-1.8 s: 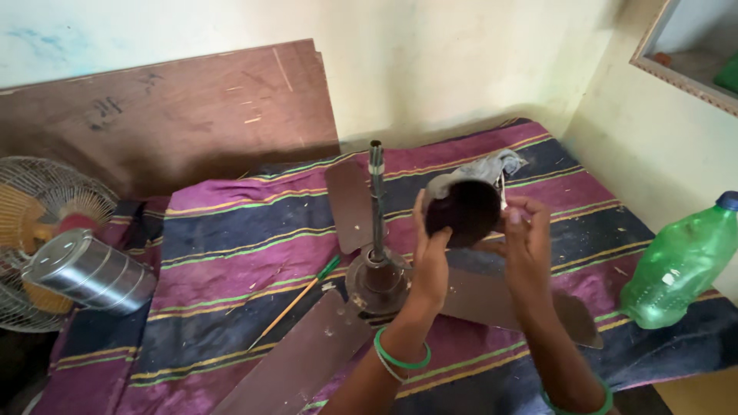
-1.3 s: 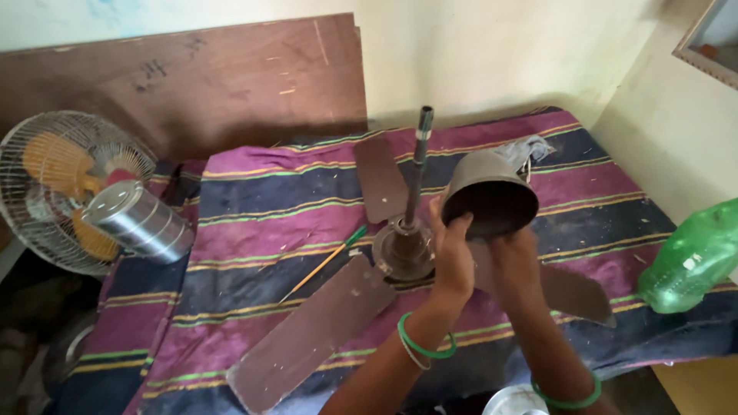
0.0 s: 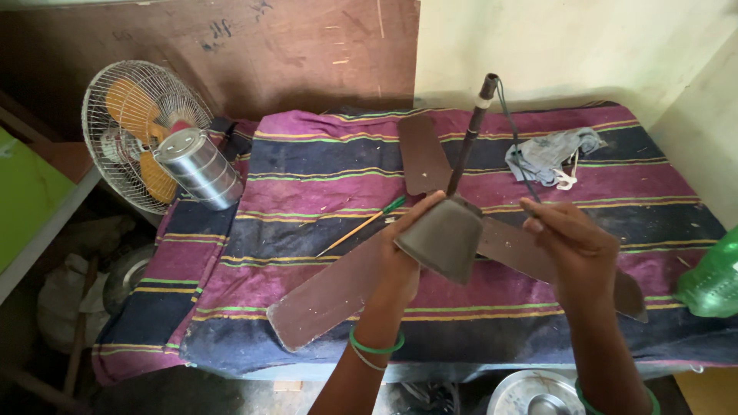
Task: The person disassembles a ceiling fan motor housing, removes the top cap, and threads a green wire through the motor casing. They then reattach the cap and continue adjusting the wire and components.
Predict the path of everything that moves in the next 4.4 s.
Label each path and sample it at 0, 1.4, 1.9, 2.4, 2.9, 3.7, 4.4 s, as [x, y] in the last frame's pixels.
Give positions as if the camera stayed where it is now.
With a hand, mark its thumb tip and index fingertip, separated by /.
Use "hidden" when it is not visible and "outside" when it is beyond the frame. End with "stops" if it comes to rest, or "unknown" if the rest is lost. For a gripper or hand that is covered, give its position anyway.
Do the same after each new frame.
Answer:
dark grey fan canopy cap: [443, 237] [450, 200] [446, 199] [448, 195] [449, 194] [444, 201] [444, 206]
green wire: [514, 141] [515, 123] [519, 125] [518, 120] [514, 120] stops
left hand: [432, 221]/[439, 194] [456, 208]/[420, 160] [443, 202]/[417, 152] [451, 210]/[439, 160] [461, 216]/[457, 181] [456, 218]/[457, 191] [455, 217]/[460, 197]
right hand: [531, 226]/[531, 202] [486, 217]/[491, 201] [507, 205]/[501, 182] [496, 210]/[490, 195] [497, 215]/[491, 205] [492, 221]/[486, 215] [488, 220]/[489, 211]

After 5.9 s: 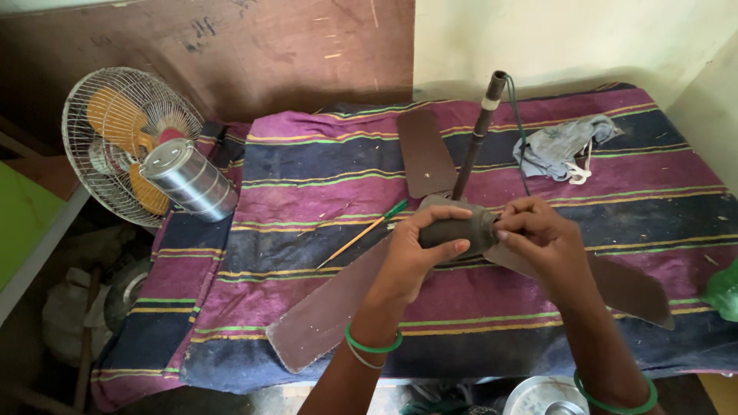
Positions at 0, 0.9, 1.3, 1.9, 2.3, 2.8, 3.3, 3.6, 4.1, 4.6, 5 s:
right hand: [501, 239]/[498, 230] [506, 230]/[501, 227] [498, 227]/[492, 222] [494, 226]/[486, 224] [493, 227]/[490, 221] [501, 236]/[500, 225] [496, 241]/[489, 234] [499, 239]/[494, 233] [495, 243]/[492, 232] [496, 239]/[495, 229] [498, 241]/[504, 216]

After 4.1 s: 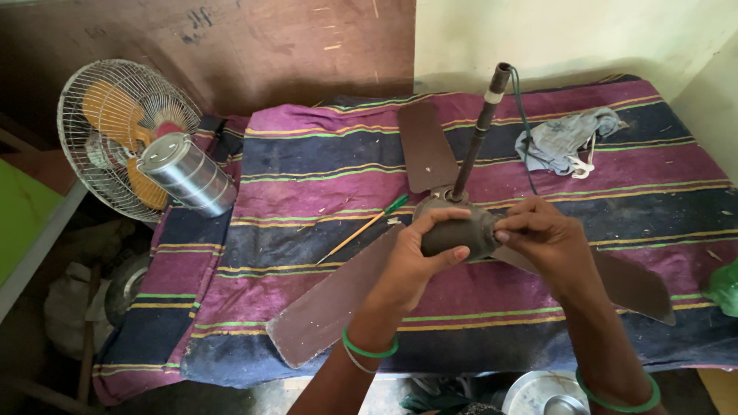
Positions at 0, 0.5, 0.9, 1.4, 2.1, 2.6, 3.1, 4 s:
dark grey fan canopy cap: [455, 232] [456, 230] [446, 228] [452, 232] [457, 240] [469, 243] [473, 238] [481, 244]
green wire: [527, 129] [528, 127] [521, 130] [515, 137] [525, 136] [531, 128] stops
left hand: [468, 254]/[466, 219] [471, 255]/[468, 217] [460, 247]/[458, 216] [472, 246]/[471, 218] [468, 251]/[463, 226] [477, 271]/[474, 249] [485, 254]/[484, 232] [494, 255]/[487, 230]
right hand: [498, 240]/[496, 229] [500, 235]/[499, 225] [502, 238]/[508, 212] [494, 237]/[494, 223] [508, 238]/[500, 219] [514, 249]/[514, 239] [518, 240]/[512, 227] [521, 244]/[522, 233]

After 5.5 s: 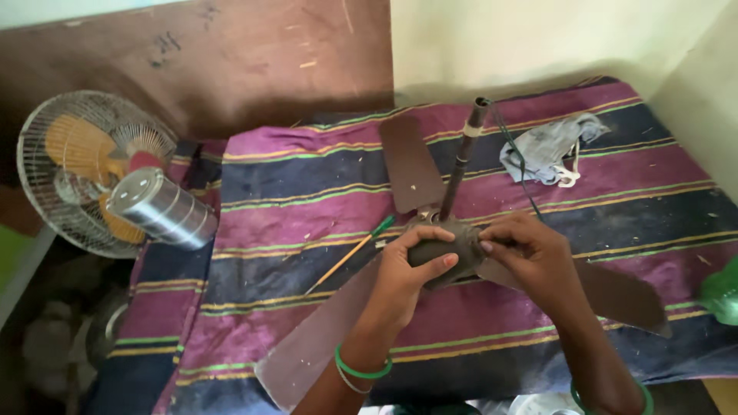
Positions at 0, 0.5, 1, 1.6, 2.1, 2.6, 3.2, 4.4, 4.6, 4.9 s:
dark grey fan canopy cap: [445, 252] [411, 267] [437, 276] [509, 315] [501, 317] [468, 280] [424, 272] [420, 269] stops
green wire: [518, 158] [495, 166] [507, 157] [521, 175] [520, 175] [513, 163] [508, 166] stops
left hand: [456, 261]/[450, 239] [409, 251]/[415, 235] [435, 273]/[435, 224] [511, 305]/[495, 259] [507, 311]/[493, 268] [484, 282]/[473, 240] [435, 286]/[432, 246] [431, 298]/[429, 265] stops
right hand: [487, 246]/[487, 234] [466, 260]/[459, 251] [494, 254]/[494, 247] [550, 283]/[541, 275] [543, 278]/[529, 270] [519, 251]/[508, 244] [488, 264]/[480, 253] [476, 269]/[476, 261] [472, 273]/[472, 264] [471, 271]/[490, 255]

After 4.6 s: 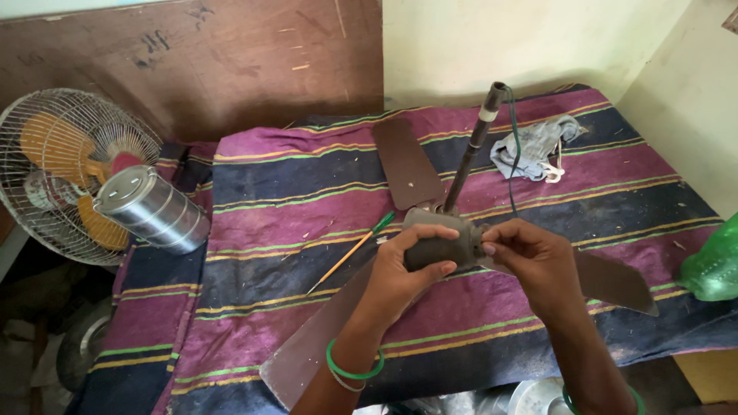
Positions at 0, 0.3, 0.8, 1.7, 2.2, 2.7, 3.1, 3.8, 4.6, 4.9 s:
dark grey fan canopy cap: [443, 243] [441, 246] [437, 246] [442, 252] [443, 253] [442, 253] [439, 251] [434, 253] [466, 260] [485, 273]
left hand: [456, 269]/[453, 238] [455, 270]/[454, 241] [448, 270]/[447, 241] [452, 273]/[451, 245] [453, 276]/[452, 246] [452, 273]/[450, 241] [448, 276]/[444, 244] [444, 274]/[442, 241] [479, 287]/[472, 246] [500, 300]/[490, 254]
right hand: [489, 248]/[489, 240] [488, 246]/[506, 230] [486, 257]/[483, 244] [488, 256]/[513, 240] [487, 258]/[510, 243] [484, 256]/[508, 249] [479, 255]/[504, 251] [477, 256]/[496, 254] [506, 262]/[527, 241] [522, 267]/[543, 250]

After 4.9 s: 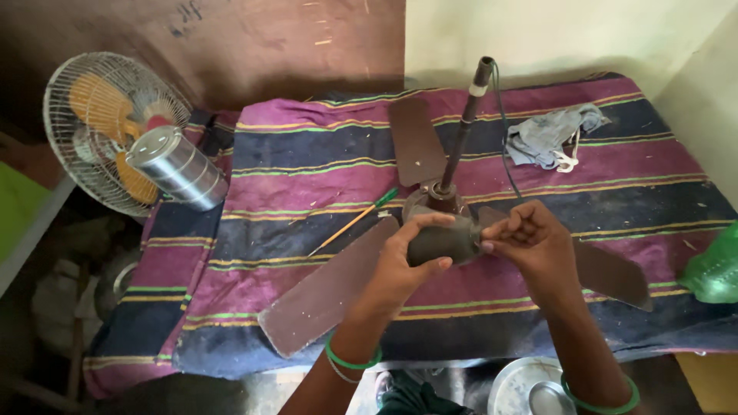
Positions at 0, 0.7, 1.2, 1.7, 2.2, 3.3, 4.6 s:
dark grey fan canopy cap: [443, 240] [451, 247] [446, 249] [443, 250] [444, 238] [499, 278] [451, 236]
green wire: [504, 129] [497, 135] [499, 142] [492, 136] [501, 131] [524, 152] [505, 128]
left hand: [453, 265]/[450, 223] [462, 270]/[454, 226] [458, 271]/[454, 229] [456, 265]/[456, 228] [451, 256]/[446, 217] [511, 304]/[495, 252] [460, 240]/[458, 209]
right hand: [491, 244]/[512, 228] [496, 243]/[502, 232] [490, 254]/[483, 234] [484, 230]/[481, 225] [490, 235]/[493, 214] [539, 266]/[563, 260] [488, 220]/[483, 213]

